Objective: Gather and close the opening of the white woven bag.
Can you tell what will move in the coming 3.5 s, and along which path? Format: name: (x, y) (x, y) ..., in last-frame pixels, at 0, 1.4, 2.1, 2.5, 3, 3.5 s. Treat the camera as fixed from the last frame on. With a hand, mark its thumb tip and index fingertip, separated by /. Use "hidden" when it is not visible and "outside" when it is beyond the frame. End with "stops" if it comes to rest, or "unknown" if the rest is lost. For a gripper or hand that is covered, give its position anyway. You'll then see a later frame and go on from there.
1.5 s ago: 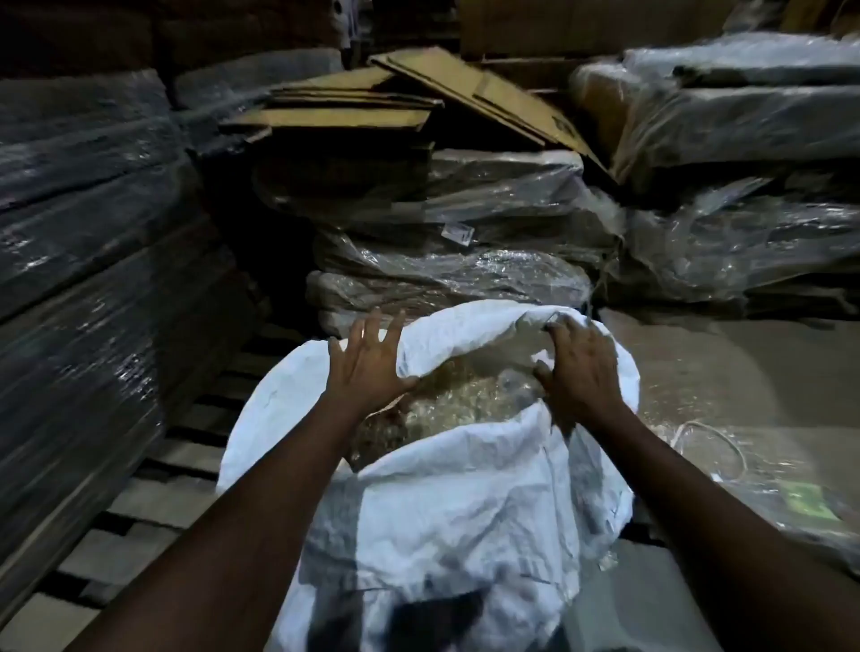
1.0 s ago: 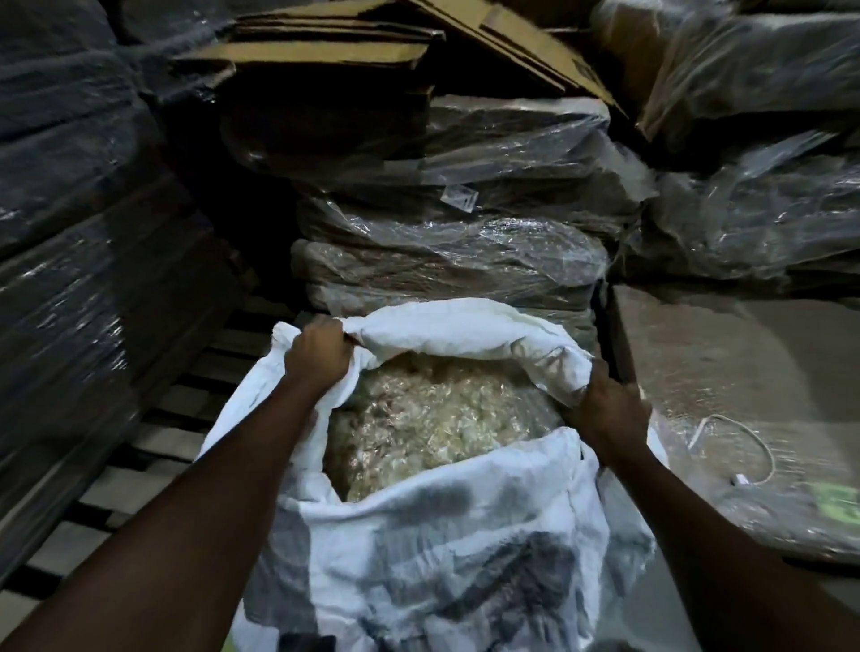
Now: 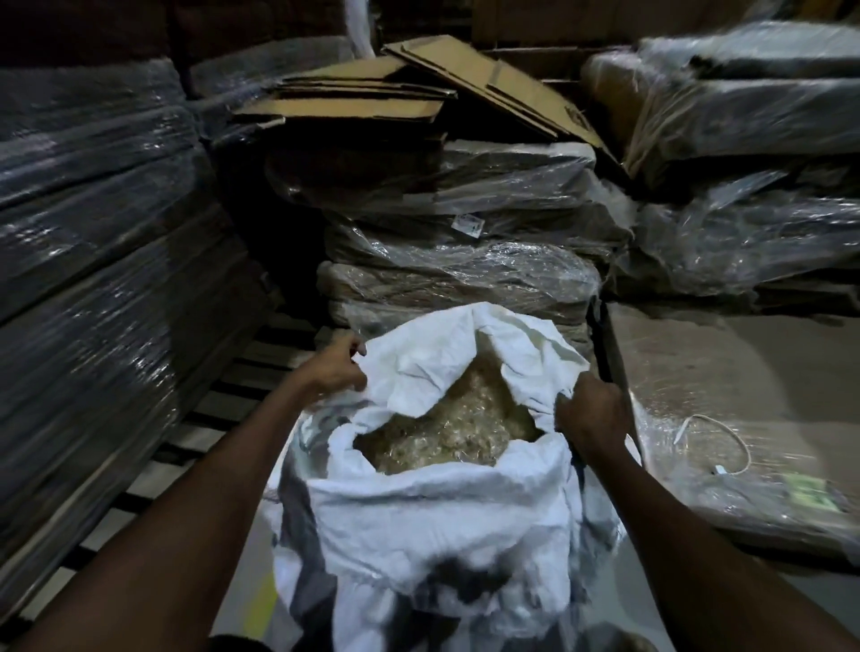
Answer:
white woven bag: (443, 495) (435, 574) (432, 572) (447, 579) (456, 588) (469, 556)
left hand: (370, 383)/(367, 358) (341, 501)/(347, 478) (359, 527)/(355, 501) (420, 531)/(403, 506) (505, 524)/(474, 489) (440, 350)/(423, 353)
right hand: (563, 393)/(576, 396) (605, 477)/(581, 430) (565, 468)/(556, 432) (493, 479)/(484, 453) (516, 450)/(525, 431) (501, 472)/(525, 430)

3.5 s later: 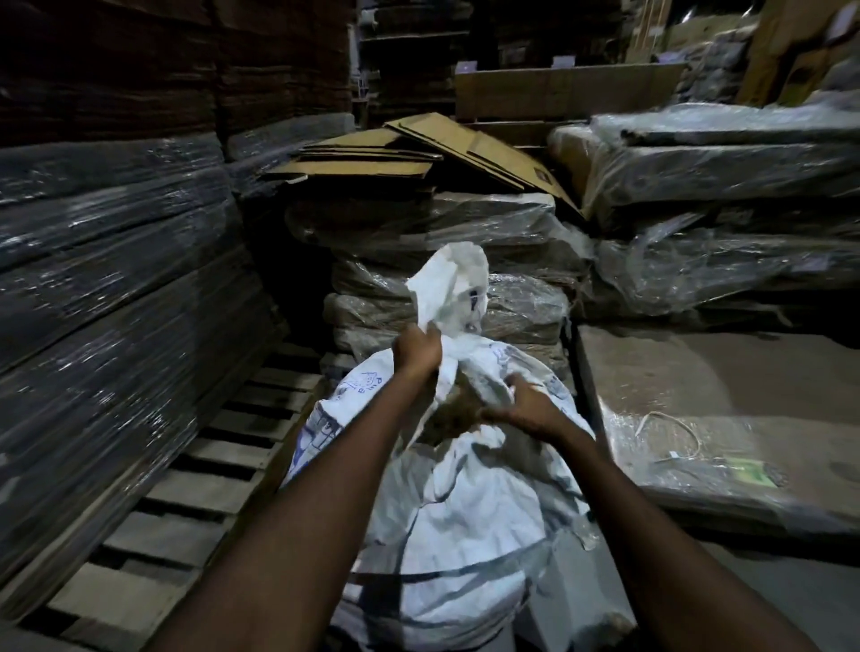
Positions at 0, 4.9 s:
white woven bag: (454, 477) (451, 438)
left hand: (431, 324)/(418, 331) (465, 374)/(434, 358)
right hand: (476, 411)/(495, 389) (418, 359)/(469, 327)

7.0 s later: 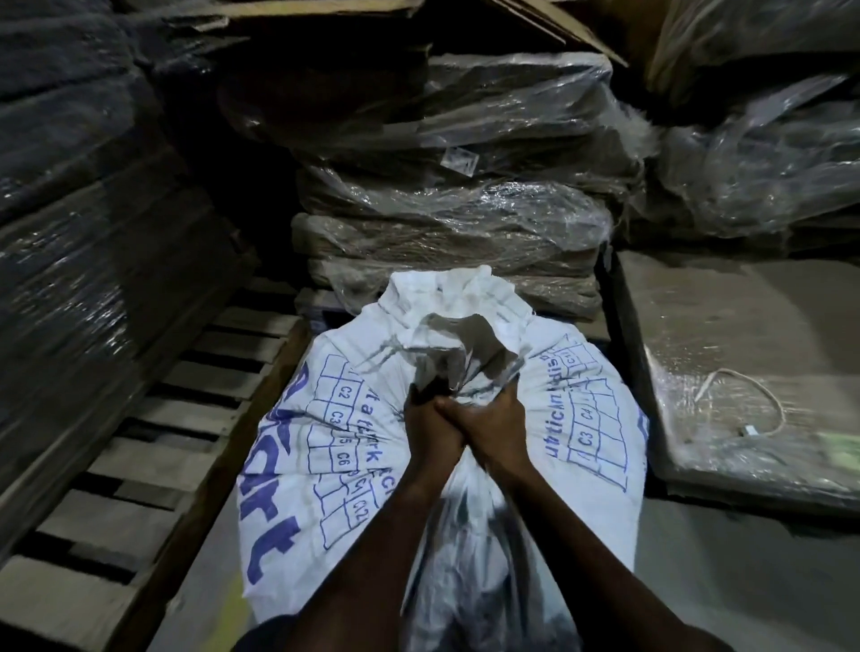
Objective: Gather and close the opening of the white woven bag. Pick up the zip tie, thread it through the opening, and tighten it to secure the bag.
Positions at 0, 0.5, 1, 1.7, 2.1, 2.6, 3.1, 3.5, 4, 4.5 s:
white woven bag: (464, 491) (451, 459) (465, 460) (460, 464) (475, 461) (511, 432) (516, 423) (502, 419) (484, 459) (471, 467)
white zip tie: (758, 384) (758, 384) (758, 384) (758, 384) (758, 384) (758, 384) (758, 384) (746, 367) (644, 325) (601, 339)
right hand: (438, 399)/(473, 377) (498, 360)/(493, 351) (478, 346)/(480, 349) (524, 315)/(513, 328) (506, 320)/(506, 324) (610, 352)/(606, 346) (710, 440)/(733, 421) (704, 420)/(709, 410) (570, 381)/(583, 374) (539, 440)/(581, 361)

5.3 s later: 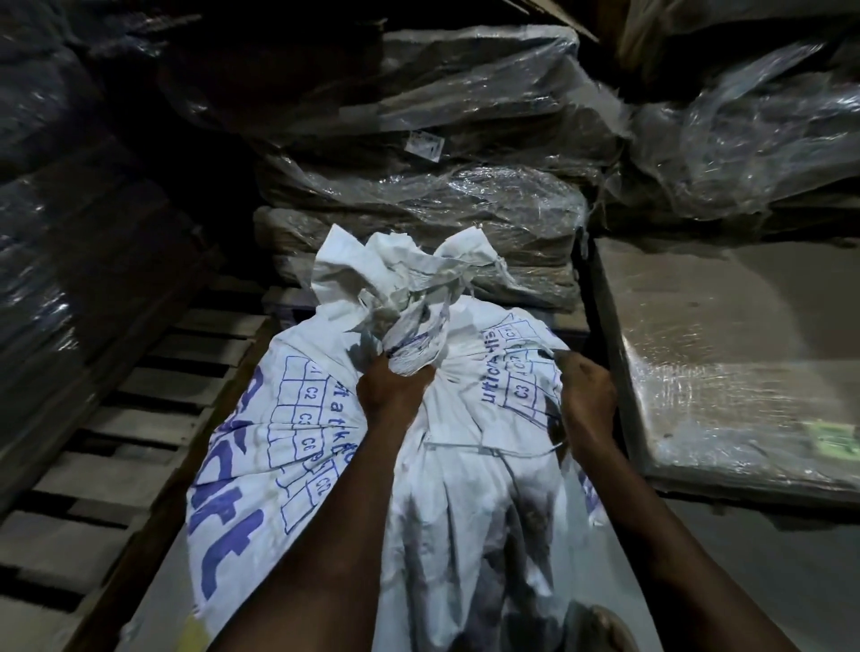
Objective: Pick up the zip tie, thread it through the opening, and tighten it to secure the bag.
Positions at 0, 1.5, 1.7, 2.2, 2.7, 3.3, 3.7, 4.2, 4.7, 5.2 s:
white woven bag: (423, 464) (410, 461) (410, 463) (410, 459) (400, 455) (403, 455) (403, 449) (412, 464) (414, 446) (425, 467)
white zip tie: (517, 453) (432, 428) (414, 433) (395, 422) (355, 366) (353, 375) (392, 367) (420, 379) (419, 369) (431, 397)
left hand: (434, 364)/(399, 354) (433, 368)/(421, 349) (443, 364)/(418, 363) (422, 380)/(421, 376) (341, 414)/(377, 406) (337, 373)/(362, 359) (393, 378)/(388, 379) (437, 413)/(431, 420) (398, 368)/(402, 382) (432, 391)/(429, 390)
right hand: (558, 356)/(542, 353) (479, 362)/(473, 360) (450, 370)/(434, 360) (393, 384)/(433, 352) (401, 366)/(435, 344) (406, 369)/(430, 350) (403, 368)/(427, 343) (418, 375)/(422, 355) (467, 397)/(444, 384) (431, 418)/(434, 379)

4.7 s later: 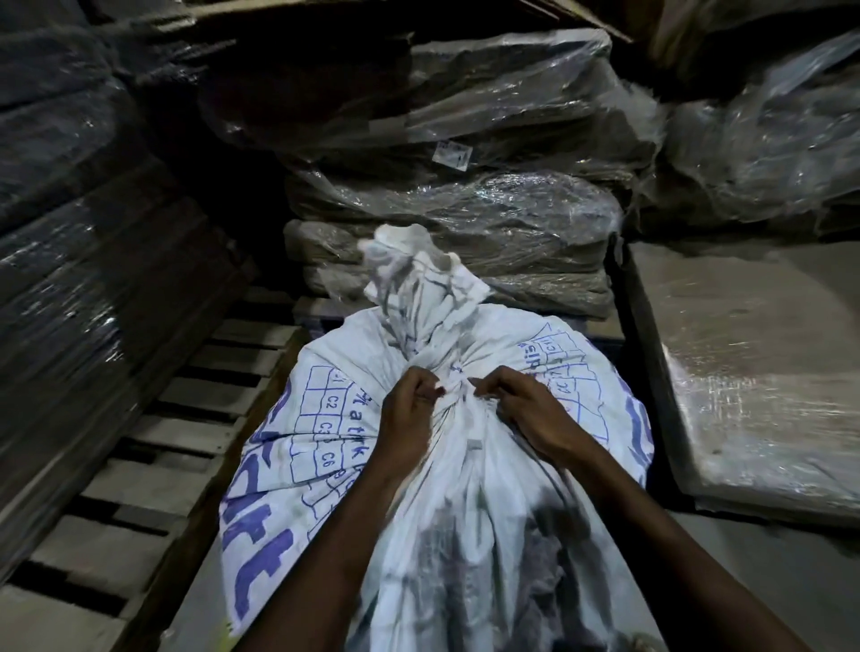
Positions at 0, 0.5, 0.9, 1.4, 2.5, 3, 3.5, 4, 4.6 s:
white woven bag: (450, 464) (461, 485) (461, 469) (461, 471) (458, 475) (459, 472) (457, 477) stops
white zip tie: (460, 387) (470, 415) (495, 377) (491, 388) (486, 388) (494, 385) (485, 403) (479, 401) (467, 405)
left hand: (432, 383)/(437, 397) (467, 406)/(463, 405) (459, 388)/(458, 397) (462, 397)/(460, 401) (463, 395)/(458, 400) (464, 395)/(457, 400) (467, 396)/(464, 389) (479, 407)/(472, 394) (457, 411)/(457, 400)
right hand: (503, 412)/(480, 400) (467, 434)/(469, 394) (519, 385)/(521, 373) (512, 396)/(508, 379) (516, 395)/(506, 381) (515, 396)/(512, 379) (490, 412)/(488, 393) (492, 409)/(496, 399) (481, 415)/(476, 402)

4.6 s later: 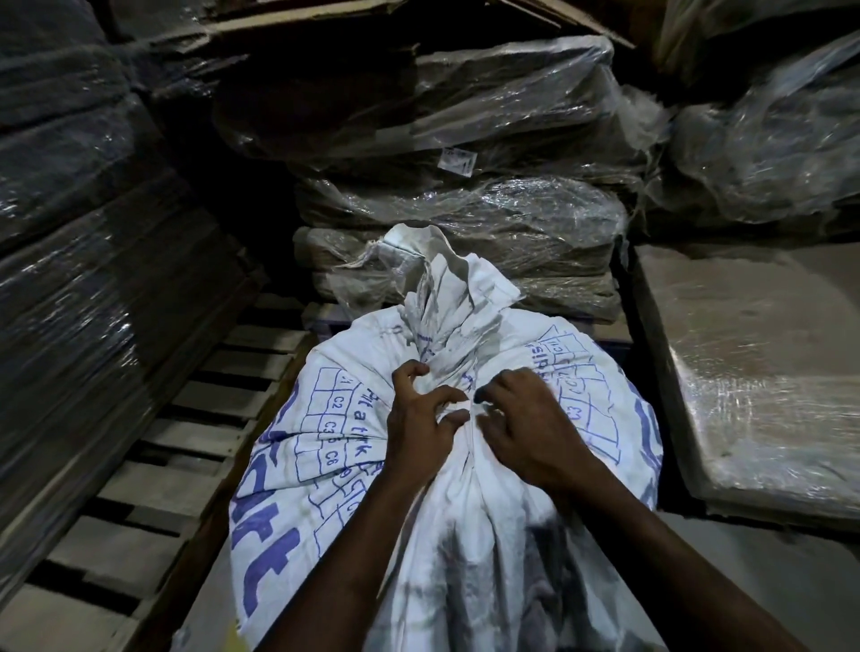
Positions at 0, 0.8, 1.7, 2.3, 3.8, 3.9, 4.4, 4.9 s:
white woven bag: (460, 477) (454, 473) (449, 466) (441, 473) (447, 477) (446, 476) (451, 480) (436, 483)
white zip tie: (472, 406) (458, 411) (473, 386) (439, 403) (478, 379) (479, 380) (479, 385) (446, 434)
left hand: (462, 411)/(462, 401) (449, 411)/(457, 396) (482, 364)/(411, 317) (436, 357)/(382, 351) (472, 371)/(400, 332) (463, 373)/(395, 332) (473, 373)/(421, 329) (385, 421)/(380, 427)
right hand: (485, 415)/(480, 403) (448, 432)/(505, 428) (484, 395)/(480, 372) (452, 380)/(455, 378) (480, 395)/(476, 386) (477, 391)/(479, 383) (473, 371)/(493, 357) (432, 397)/(479, 417)

